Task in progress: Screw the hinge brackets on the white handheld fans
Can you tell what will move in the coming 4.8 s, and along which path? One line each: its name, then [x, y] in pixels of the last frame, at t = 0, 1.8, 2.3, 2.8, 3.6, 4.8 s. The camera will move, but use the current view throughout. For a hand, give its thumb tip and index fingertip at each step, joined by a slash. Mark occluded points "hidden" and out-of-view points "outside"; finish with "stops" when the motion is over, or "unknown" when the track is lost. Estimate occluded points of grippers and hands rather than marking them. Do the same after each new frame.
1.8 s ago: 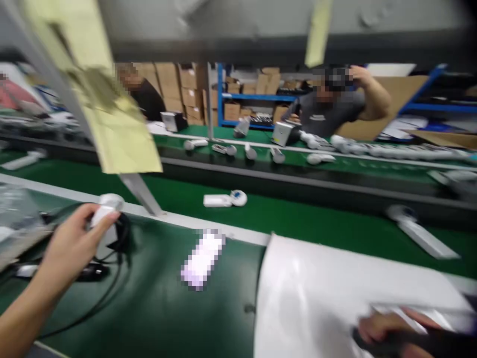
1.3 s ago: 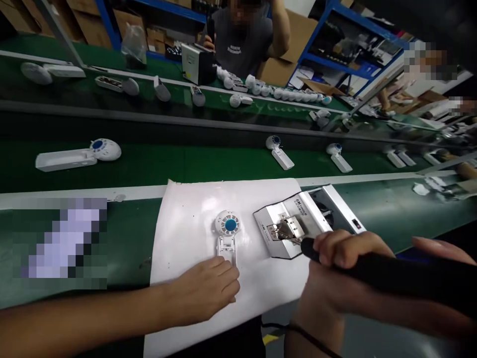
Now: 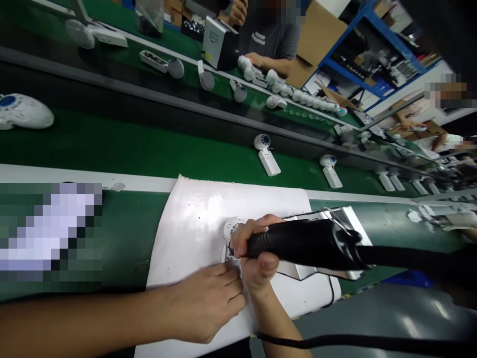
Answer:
black electric screwdriver: [302, 245] hidden [428, 326] [362, 280] [298, 236] [343, 248]
white handheld fan: [233, 246] [190, 173] [152, 149] stops
white handheld fan: [266, 154] [266, 154] [216, 140] [239, 241] stops
left hand: [229, 312]/[232, 308] [185, 212]/[182, 210] [218, 166]/[215, 161] [244, 304]/[235, 294] [241, 303]/[235, 297] [243, 307]/[234, 296]

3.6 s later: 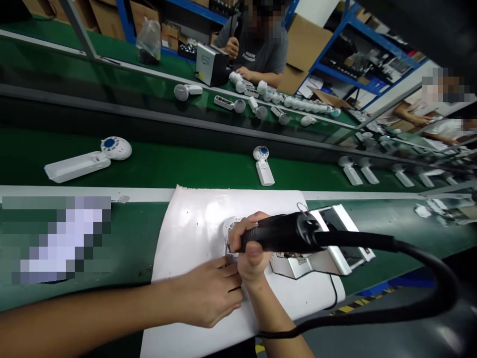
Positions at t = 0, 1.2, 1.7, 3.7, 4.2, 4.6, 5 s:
black electric screwdriver: [279, 234] [317, 242] [310, 238] [311, 247] [325, 261] [321, 258] [317, 255]
white handheld fan: [231, 244] [234, 245] [233, 246] [204, 175] stops
white handheld fan: [263, 165] [263, 165] [263, 165] [231, 245] stops
right hand: [249, 243]/[246, 221] [310, 249]/[287, 227] [295, 243]/[280, 227] [295, 262]/[276, 227] [340, 293]/[305, 233] unknown

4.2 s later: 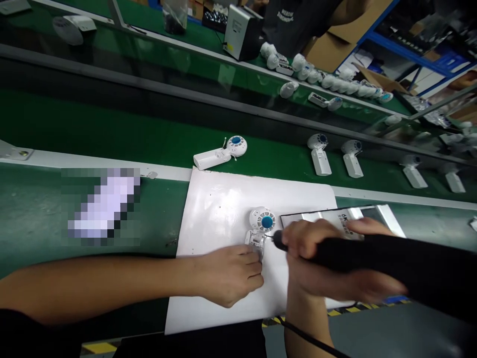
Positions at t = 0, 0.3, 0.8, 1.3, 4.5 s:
black electric screwdriver: [380, 265] [378, 262] [374, 258] hidden outside
white handheld fan: [259, 233] [259, 234] [259, 232] [255, 232] [87, 120]
white handheld fan: [320, 154] [320, 154] [320, 154] [320, 154] [216, 128]
left hand: [250, 287]/[249, 284] [250, 288]/[246, 286] [251, 290]/[249, 283] [248, 290]/[249, 286] [223, 159]/[235, 146]

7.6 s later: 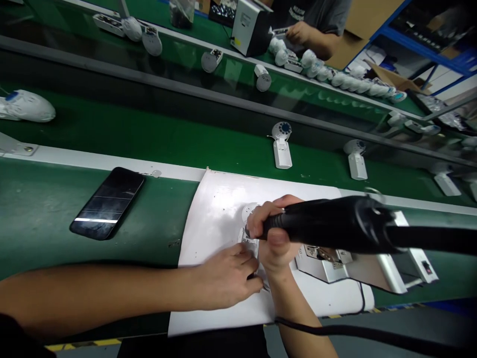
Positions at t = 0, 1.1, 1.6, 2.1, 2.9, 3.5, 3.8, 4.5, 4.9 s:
black electric screwdriver: hidden [427, 295] [354, 235] outside [444, 297] [377, 264] [447, 340] outside outside
white handheld fan: [249, 231] [261, 235] [255, 233] [278, 225] [231, 115] stops
white handheld fan: [276, 253] [276, 253] [276, 253] [276, 253] [278, 243] [282, 244] [274, 189] [229, 142] [229, 142]
white handheld fan: [356, 159] [356, 159] [356, 159] [356, 159] [356, 159] [356, 159] [356, 159] [276, 130] [264, 224]
left hand: [255, 281]/[254, 280] [259, 286]/[250, 281] [260, 283]/[249, 281] [245, 263]/[264, 253] [270, 296]/[263, 281] [269, 293]/[258, 275] [222, 186]/[223, 190] [259, 158]/[258, 157] [260, 268]/[252, 264]

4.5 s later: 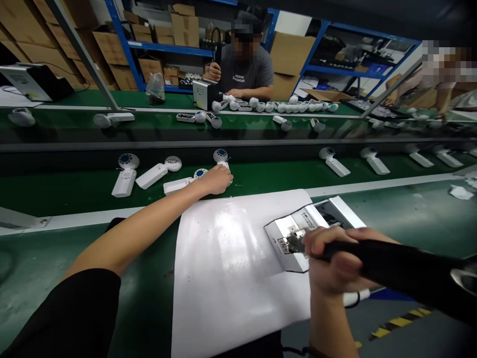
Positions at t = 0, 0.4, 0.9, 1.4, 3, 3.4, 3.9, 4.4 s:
black electric screwdriver: [395, 268] [346, 281] [284, 234] [268, 232] [358, 264] [380, 264] [428, 323] [334, 261]
white handheld fan: [222, 164] [233, 233] [231, 244] [233, 243] [225, 211] [212, 189] [63, 200] [63, 200]
white handheld fan: [335, 161] [335, 161] [335, 161] [335, 161] [335, 161] [335, 161] [261, 164] [249, 241]
left hand: [230, 183]/[230, 182] [249, 278]/[243, 277] [253, 305]/[246, 296] [250, 305]/[245, 298] [232, 243]/[230, 238] [209, 189]/[214, 180] [279, 187]/[277, 181] [250, 291]/[253, 290]
right hand: [352, 258]/[355, 236] [395, 321]/[350, 259] [261, 238]/[262, 223] [240, 238]/[248, 223] [336, 256]/[345, 236] [330, 246]/[336, 235] [444, 334]/[424, 289] [355, 289]/[309, 235]

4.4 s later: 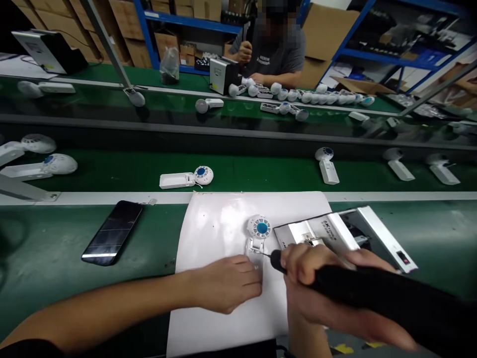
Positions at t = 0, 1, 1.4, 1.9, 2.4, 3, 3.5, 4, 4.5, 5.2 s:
black electric screwdriver: [376, 295] [375, 280] [388, 281] [322, 234] [439, 309] [465, 335] [398, 318] [328, 247] [305, 240] [393, 295]
white handheld fan: [257, 243] [256, 245] [257, 245] [257, 244] [228, 189] [196, 163] stops
white handheld fan: [326, 165] [326, 165] [326, 165] [326, 165] [326, 165] [262, 162] [261, 249] [259, 251] stops
left hand: [251, 292]/[255, 291] [248, 300]/[251, 300] [248, 298]/[251, 299] [249, 297]/[251, 298] [221, 218]/[223, 218] [266, 177]/[264, 173] [256, 296]/[248, 288] [261, 312]/[252, 299] [257, 316]/[249, 300] [259, 311]/[249, 300]
right hand: [407, 341]/[341, 254] [340, 284]/[329, 234] [402, 299]/[369, 245] [298, 232]/[296, 224] outside/[421, 258] outside/[416, 276] outside/[397, 283] [315, 263]/[299, 227] [291, 251]/[286, 227] [440, 342]/[404, 270]

